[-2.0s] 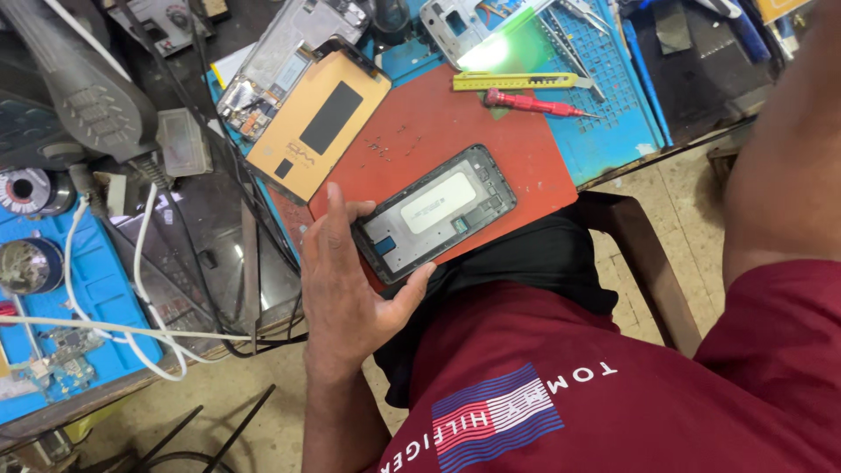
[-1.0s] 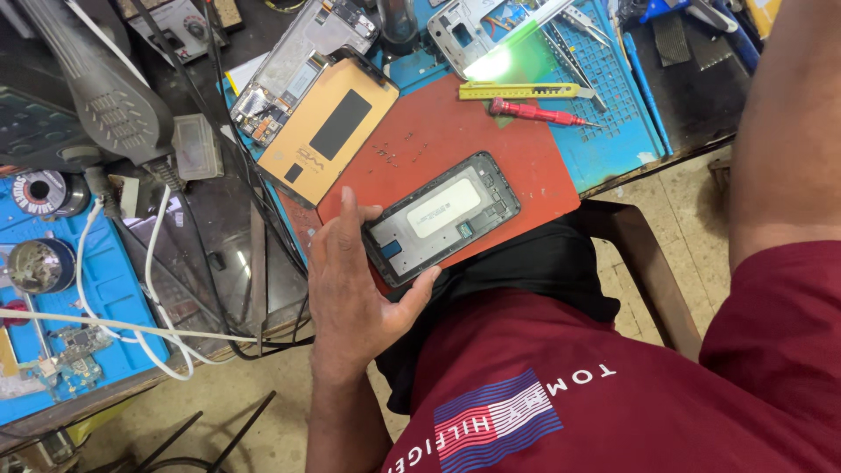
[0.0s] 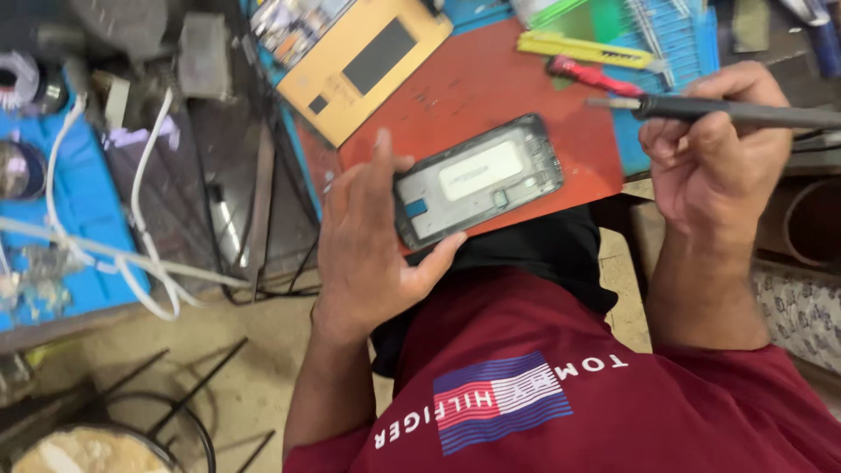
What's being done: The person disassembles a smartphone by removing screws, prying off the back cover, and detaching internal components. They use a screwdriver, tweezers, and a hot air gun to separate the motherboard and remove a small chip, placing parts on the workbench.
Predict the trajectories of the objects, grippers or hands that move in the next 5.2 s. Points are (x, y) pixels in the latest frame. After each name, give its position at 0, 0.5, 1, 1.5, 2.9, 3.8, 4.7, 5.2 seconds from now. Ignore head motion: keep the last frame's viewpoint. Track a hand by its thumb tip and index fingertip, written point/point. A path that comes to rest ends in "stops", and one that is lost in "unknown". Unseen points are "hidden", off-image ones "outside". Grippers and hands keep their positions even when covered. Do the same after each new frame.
black soldering iron: (723, 112) (596, 129) (572, 124) (524, 110) (521, 131) (540, 143) hidden hidden
left hand: (456, 238)/(382, 134) (456, 240)/(375, 143) (455, 243)/(372, 148) (451, 243)/(368, 151) (454, 246)/(373, 157) (453, 248)/(373, 159) (460, 241)/(396, 141) (460, 246)/(393, 149)
right hand: (722, 117)/(707, 111) (524, 127)/(536, 131) (501, 124)/(516, 130) (453, 161)/(472, 141) (457, 181)/(484, 156) (460, 183)/(497, 160) unknown

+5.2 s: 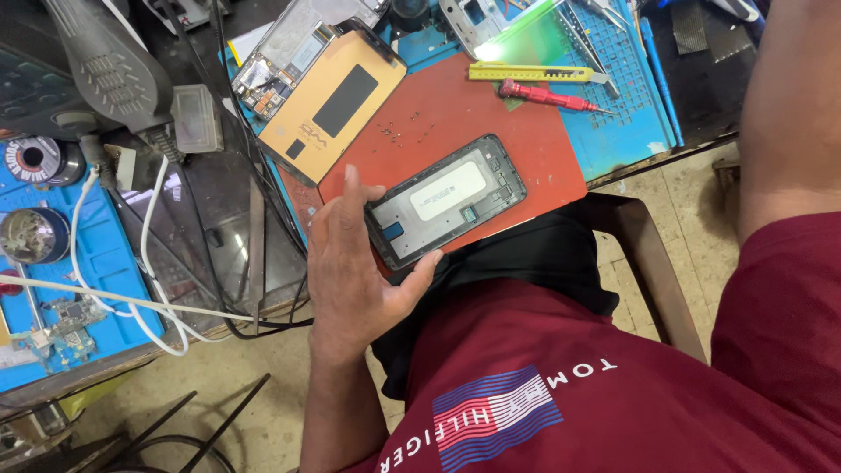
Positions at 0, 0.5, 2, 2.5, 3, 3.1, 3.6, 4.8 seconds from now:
red screwdriver: (551, 97) (551, 97) hidden hidden hidden (693, 56) (452, 141) (413, 140)
left hand: (432, 254)/(347, 167) (434, 248)/(342, 158) (433, 250)/(347, 161) (435, 254)/(353, 168) (439, 249)/(351, 165) (440, 249)/(348, 162) (435, 249)/(339, 156) (427, 245)/(328, 150)

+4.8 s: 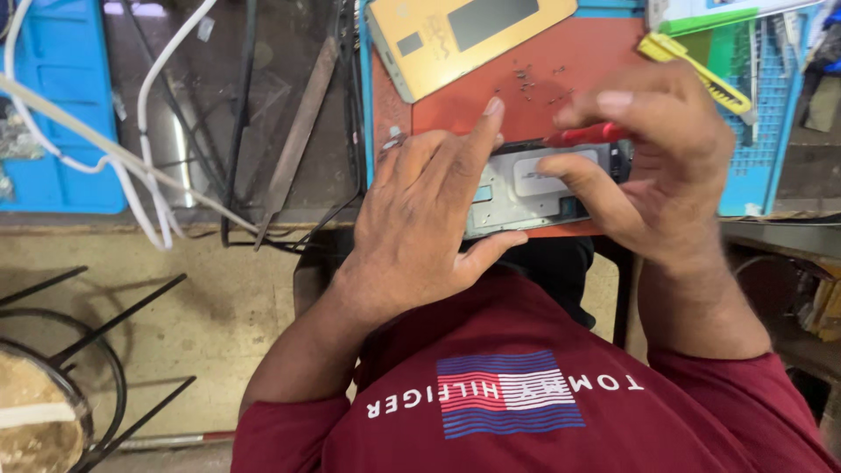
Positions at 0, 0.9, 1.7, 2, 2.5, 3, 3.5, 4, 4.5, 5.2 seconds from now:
smartphone chassis with battery and motherboard: (539, 187) (539, 187) (539, 187) (539, 187) (539, 187) (539, 187) (539, 187) (539, 187) (547, 224) (536, 218)
red screwdriver: (587, 135) (652, 151) (631, 132) (625, 144) (636, 159) (748, 223) outside (803, 176) (811, 213) (811, 213)
left hand: (520, 243)/(492, 105) (529, 248)/(500, 110) (532, 245)/(501, 105) (530, 246)/(502, 104) (535, 248)/(506, 109) (548, 190)/(545, 145) (551, 146)/(555, 138) (555, 252)/(573, 151) (559, 282)/(588, 205) (549, 267)/(539, 207)
right hand: (556, 154)/(614, 91) (562, 146)/(627, 98) (560, 154)/(606, 114) (550, 156)/(601, 104) (561, 159)/(632, 95) (589, 167)/(728, 111) (679, 160)/(839, 125) (701, 169)/(727, 147) (630, 249)/(705, 186) (606, 296)/(618, 218)

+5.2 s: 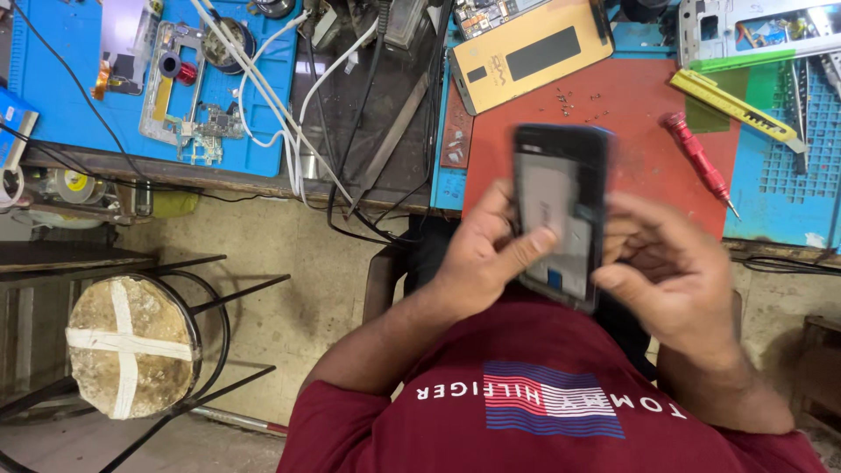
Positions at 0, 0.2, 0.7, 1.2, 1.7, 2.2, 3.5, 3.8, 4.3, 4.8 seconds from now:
smartphone chassis with battery and motherboard: (559, 214) (512, 190) (530, 197) (580, 155) (506, 251) (515, 272) (507, 271) (506, 267) (497, 249) (492, 249)
SIM ejector pin on coiled cord: hidden hidden hidden hidden (571, 196) (593, 221) (562, 235) (565, 233) (600, 235) (549, 244)
left hand: (547, 234)/(546, 186) (513, 210)/(516, 163) (526, 207)/(535, 176) outside (492, 226)/(558, 170) (492, 248)/(555, 218) (518, 248)/(524, 223) (523, 250)/(520, 220) (508, 228)/(507, 199) (500, 221)/(502, 197)
right hand: (598, 266)/(613, 196) (561, 261)/(576, 225) (557, 246)/(573, 221) (611, 220)/(615, 197) (573, 278)/(578, 249) (592, 228)/(609, 218) (568, 244)/(581, 233) (570, 247)/(579, 233) (598, 243)/(612, 238) (562, 258)/(572, 250)

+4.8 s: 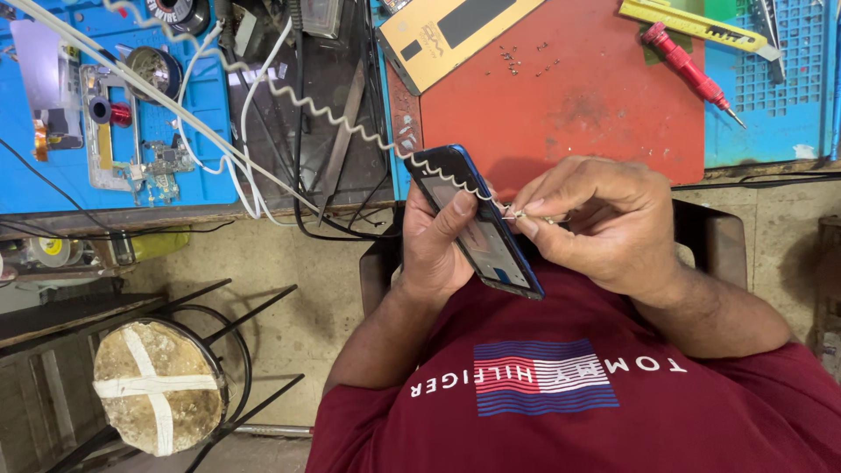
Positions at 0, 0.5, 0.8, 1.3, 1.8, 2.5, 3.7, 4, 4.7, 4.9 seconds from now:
smartphone chassis with battery and motherboard: (474, 223) (472, 222) (422, 215) (476, 162) (508, 128) (507, 127) (475, 173) (392, 253) (493, 278) (523, 265)
SIM ejector pin on coiled cord: (515, 213) (515, 211) (491, 123) hidden hidden hidden hidden (467, 133) hidden hidden
left hand: (465, 198)/(463, 173) (472, 202)/(454, 173) (411, 200)/(400, 175) (505, 156)/(467, 102) (539, 122)/(503, 75) (539, 120)/(490, 30) (498, 174)/(449, 87) (386, 241)/(358, 164) (432, 234)/(521, 224) (501, 276)/(507, 224)
right hand: (531, 224)/(539, 216) (534, 222)/(540, 215) (494, 135)/(501, 125) (541, 129)/(537, 100) (560, 123)/(563, 100) (567, 85)/(562, 60) (586, 78)/(593, 66) (483, 162)/(492, 118) (529, 224)/(509, 198) (560, 243)/(556, 207)

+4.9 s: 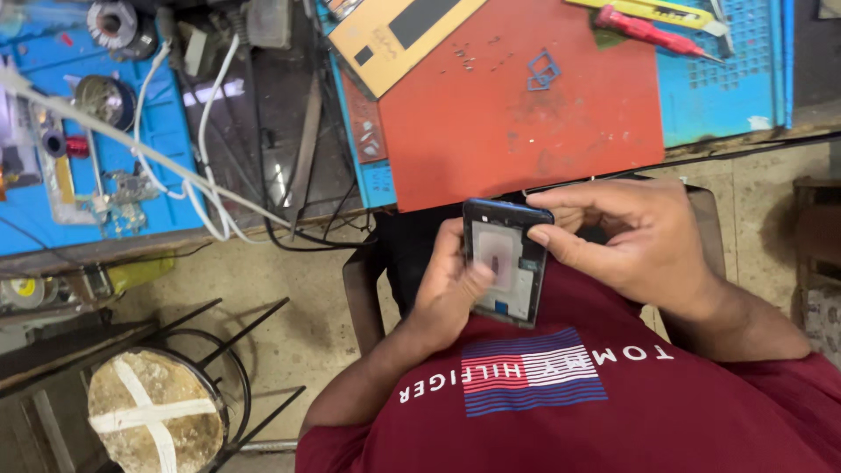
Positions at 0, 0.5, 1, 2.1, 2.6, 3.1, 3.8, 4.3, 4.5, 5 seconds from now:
smartphone chassis with battery and motherboard: (506, 260) (494, 245) (502, 266) (508, 51) (460, 89) (458, 91) (462, 108) (456, 121) stops
blue phone back cover: hidden hidden hidden hidden (462, 77) (464, 78) (477, 75) (509, 39) (518, 45) (568, 48)
left hand: (485, 273)/(488, 219) (532, 282)/(477, 193) (522, 300)/(493, 209) (534, 140)/(389, 37) (504, 124)/(383, 38) (507, 136)/(379, 45) (511, 147)/(380, 44) (488, 176)/(383, 63) (479, 181)/(385, 72) (463, 182)/(390, 86)
right hand: (540, 235)/(533, 198) (557, 241)/(543, 217) (572, 274)/(538, 245) (577, 134)/(604, 67) (547, 132)/(537, 110) (542, 155)/(516, 91) (560, 138)/(540, 84) (617, 69)/(552, 64) (628, 66)/(563, 66) (690, 48)/(599, 52)

